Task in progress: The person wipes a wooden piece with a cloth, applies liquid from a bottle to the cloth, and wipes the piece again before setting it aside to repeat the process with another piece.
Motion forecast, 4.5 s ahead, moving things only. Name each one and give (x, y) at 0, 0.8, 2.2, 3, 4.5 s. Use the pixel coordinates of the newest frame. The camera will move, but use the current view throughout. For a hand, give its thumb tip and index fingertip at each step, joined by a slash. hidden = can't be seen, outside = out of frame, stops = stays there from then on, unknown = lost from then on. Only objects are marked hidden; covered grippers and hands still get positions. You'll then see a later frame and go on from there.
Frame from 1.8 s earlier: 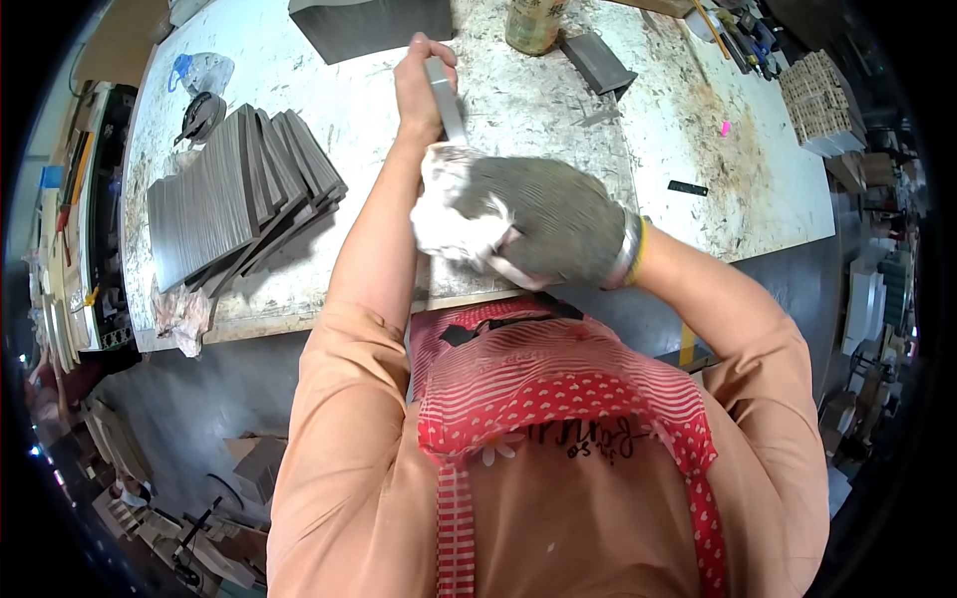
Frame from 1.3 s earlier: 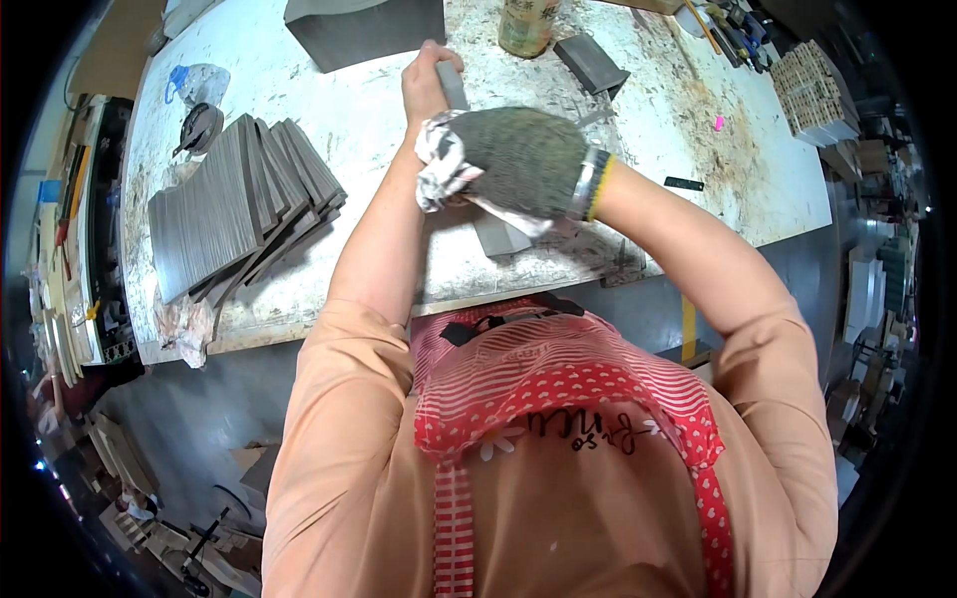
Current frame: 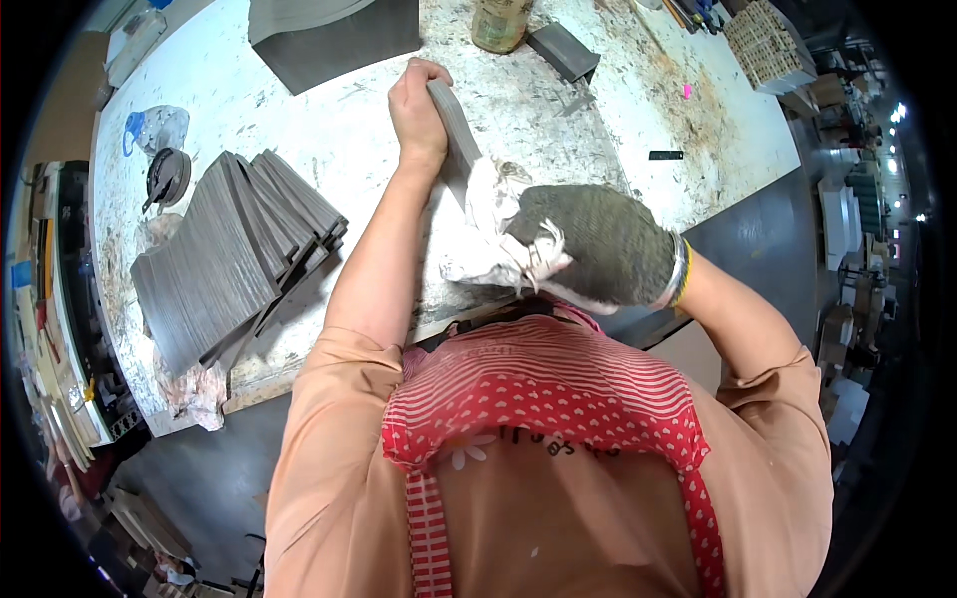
stained white cloth: (490, 232) (439, 156) (606, 233) (617, 224) (579, 189)
curved gray wooden piece: (465, 161) (476, 176) (457, 191) (492, 143) (197, 275)
left hand: (419, 66)/(444, 82) (437, 61)/(448, 74) (415, 55)/(445, 81) (358, 49)/(360, 42) (275, 38)/(247, 61)
right hand: (529, 260)/(514, 222) (467, 180)/(463, 161) (627, 227)/(616, 215) (613, 153)/(591, 121) (596, 181)/(584, 155)

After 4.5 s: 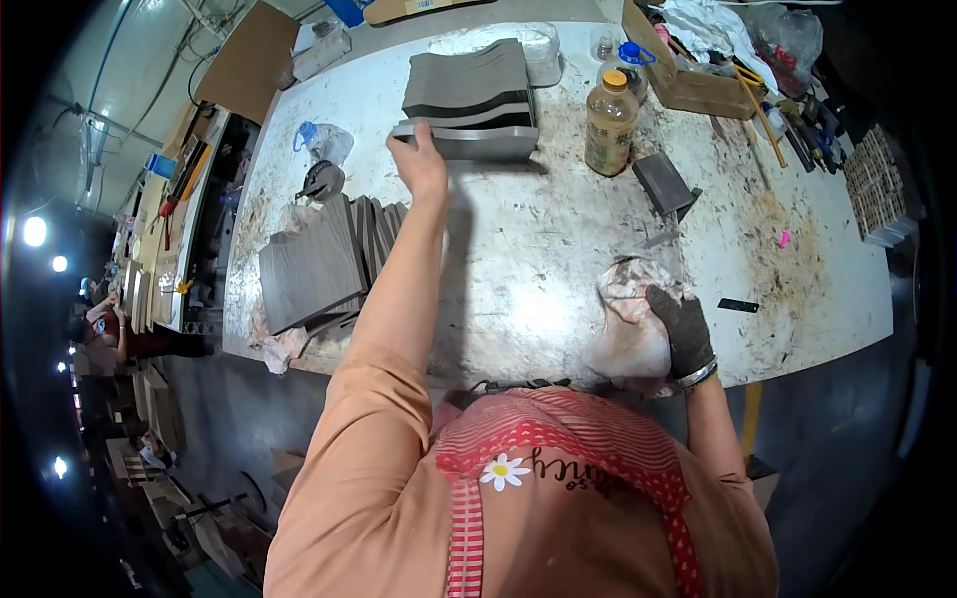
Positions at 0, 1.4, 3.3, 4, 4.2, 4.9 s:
stained white cloth: (631, 318) (485, 299) (523, 318) (512, 324) (559, 389) (610, 256)
curved gray wooden piece: (467, 144) (513, 308) (533, 282) (532, 258) (534, 294) (557, 294)
left hand: (420, 119)/(399, 127) (486, 197)/(515, 213) (494, 178)/(516, 203) (502, 176)/(523, 206) (496, 181)/(516, 209) (529, 180)/(538, 202)
right hand: (650, 315)/(644, 289) (519, 313)/(494, 291) (546, 327)/(528, 300) (536, 341)/(512, 314) (597, 386)/(575, 363) (660, 240)/(621, 225)

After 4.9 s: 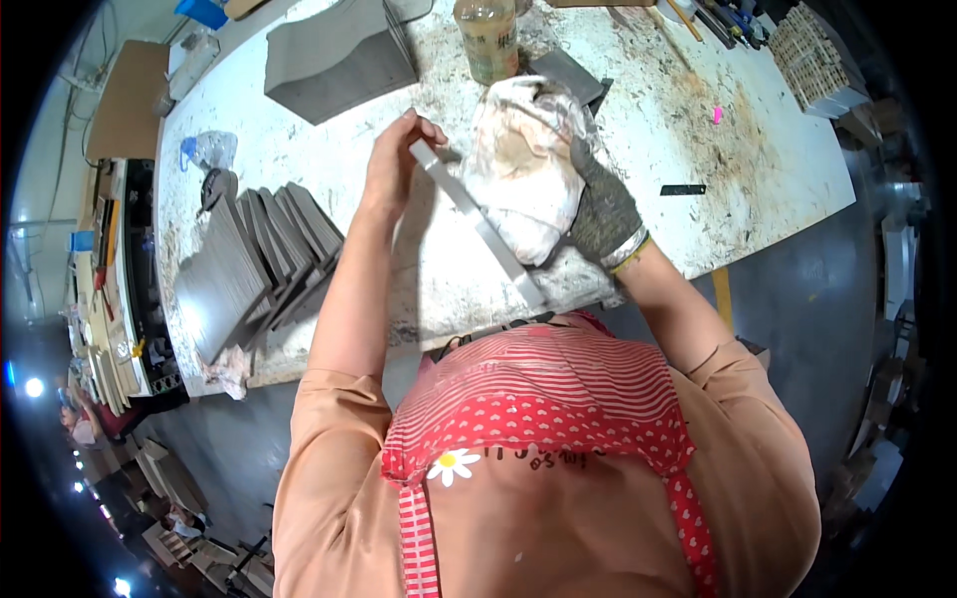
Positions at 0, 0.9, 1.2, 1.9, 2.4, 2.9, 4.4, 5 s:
stained white cloth: (523, 164) (519, 190) (515, 198) (517, 191) (504, 198) (512, 194) (415, 184) (464, 268)
plastic bottle with orange cap: (487, 36) (509, 62) (422, 126) (407, 127) (460, 37) (475, 49) stops
curved gray wooden piece: (476, 221) (439, 226) (439, 226) (439, 226) (439, 226) (439, 226) (462, 191) (458, 184)
left hand: (411, 109)/(428, 129) (486, 81)/(491, 25) (415, 137)/(457, 105) (393, 133)/(430, 103) (473, 54)/(462, 21) (366, 239)/(415, 162) (407, 95)/(431, 116) (394, 97)/(426, 118)
right hand: (576, 134)/(527, 129) (573, 165)/(518, 167) (550, 172)/(508, 166) (549, 183)/(521, 175) (546, 193)/(525, 180) (539, 194)/(521, 178) (459, 219)/(436, 196) (534, 285)/(494, 251)

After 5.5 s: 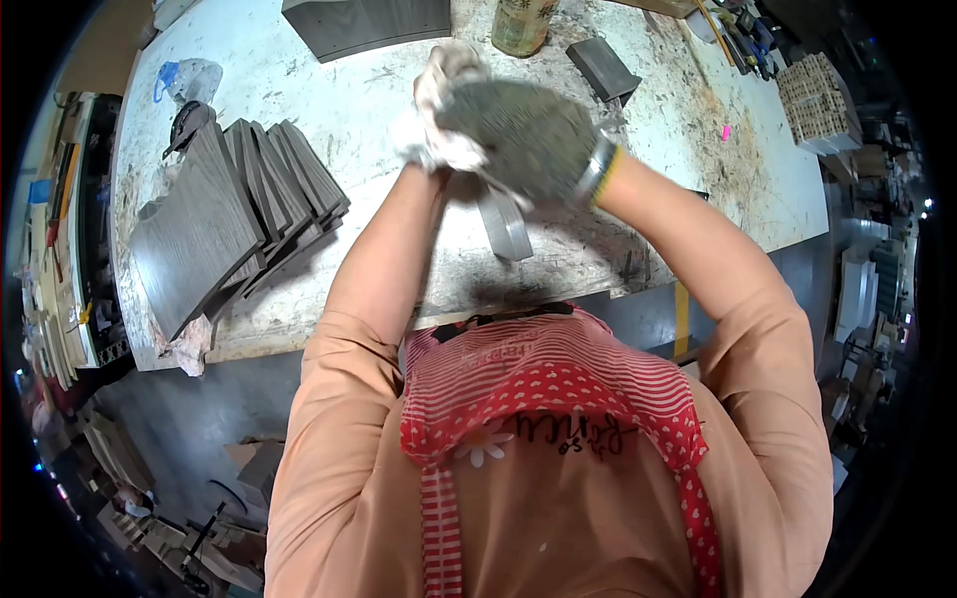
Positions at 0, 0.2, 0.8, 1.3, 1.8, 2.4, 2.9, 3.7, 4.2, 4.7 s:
stained white cloth: (438, 117) (449, 115) (581, 232) (499, 129) (668, 224) (647, 197) (577, 166) (580, 191) (539, 204) (572, 196)
curved gray wooden piece: (495, 197) (508, 202) (496, 154) (533, 178) (551, 174) (382, 239) (225, 366) (179, 251) stops
left hand: (425, 52)/(449, 57) (448, 48)/(479, 60) (447, 41)/(471, 72) (486, 43)/(504, 51) (555, 59)/(536, 75) (222, 58)/(309, 80) (56, 288)/(126, 258) (127, 219)/(108, 239) outside/(285, 26) outside/(268, 8)
right hand: (478, 149)/(455, 130) (491, 153)/(472, 134) (604, 221)/(579, 186) (537, 167)/(509, 132) (694, 229)/(691, 206) (670, 195)/(664, 170) (605, 154)/(592, 132) (594, 169)/(589, 153) (569, 196)/(556, 179) (598, 176)/(594, 163)

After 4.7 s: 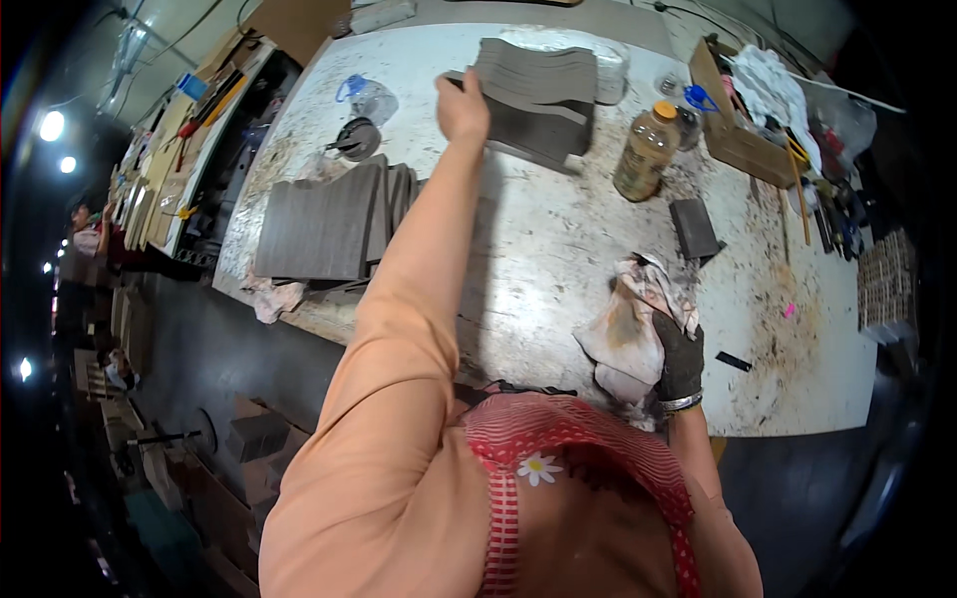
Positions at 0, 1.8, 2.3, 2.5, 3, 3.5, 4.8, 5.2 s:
stained white cloth: (631, 329) (542, 279) (645, 307) (547, 263) (593, 322) (651, 366) (607, 347) (619, 339)
curved gray wooden piece: (519, 127) (556, 299) (569, 303) (571, 307) (577, 310) (560, 280) (562, 290) (569, 296)
left hand: (471, 68)/(451, 77) (559, 184)/(569, 208) (561, 185)/(574, 215) (568, 186)/(584, 205) (585, 181)/(591, 203) (531, 160)/(549, 173) (511, 184)/(543, 217) (528, 207)/(546, 222)
right hand: (657, 318)/(660, 307) (560, 329)/(543, 294) (659, 307)/(648, 274) (572, 306)/(556, 279) (622, 341)/(604, 312) (669, 364)/(662, 335) (602, 365)/(620, 324) (615, 320)/(609, 310)

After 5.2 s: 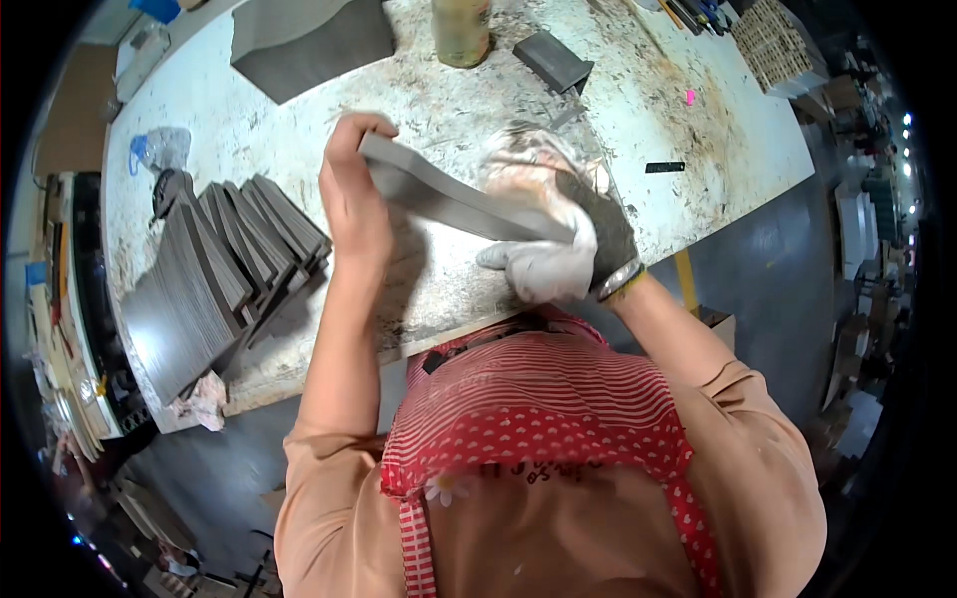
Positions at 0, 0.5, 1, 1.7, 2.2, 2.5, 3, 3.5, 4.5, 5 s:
stained white cloth: (541, 209) (502, 173) (499, 117) (566, 135) (545, 167) (555, 163) (600, 139) (514, 159) (501, 103) (509, 130)
plastic bottle with orange cap: (461, 30) (461, 30) (461, 30) (461, 30) (461, 30) (461, 30) (461, 30) (461, 30) outside (436, 89)
curved gray wooden piece: (461, 199) (495, 251) (521, 214) (529, 219) (531, 226) (547, 219) (530, 209) (519, 235) (533, 231) (533, 231)
left hand: (348, 132)/(385, 137) (516, 294)/(511, 244) (538, 290)/(550, 254) (524, 295)/(540, 268) (534, 307)/(560, 278) (541, 301)/(568, 269) (525, 289)/(536, 259) (510, 281)/(514, 244) (473, 25)/outside (437, 107)/(450, 53)
right hand: (526, 193)/(511, 187) (525, 208)/(512, 166) (509, 147)/(491, 125) (548, 134)/(524, 99) (546, 157)/(520, 136) (542, 144)/(526, 119) (602, 138)/(577, 97) (528, 163)/(502, 137) (527, 79)/(512, 58) (485, 118)/(488, 95)

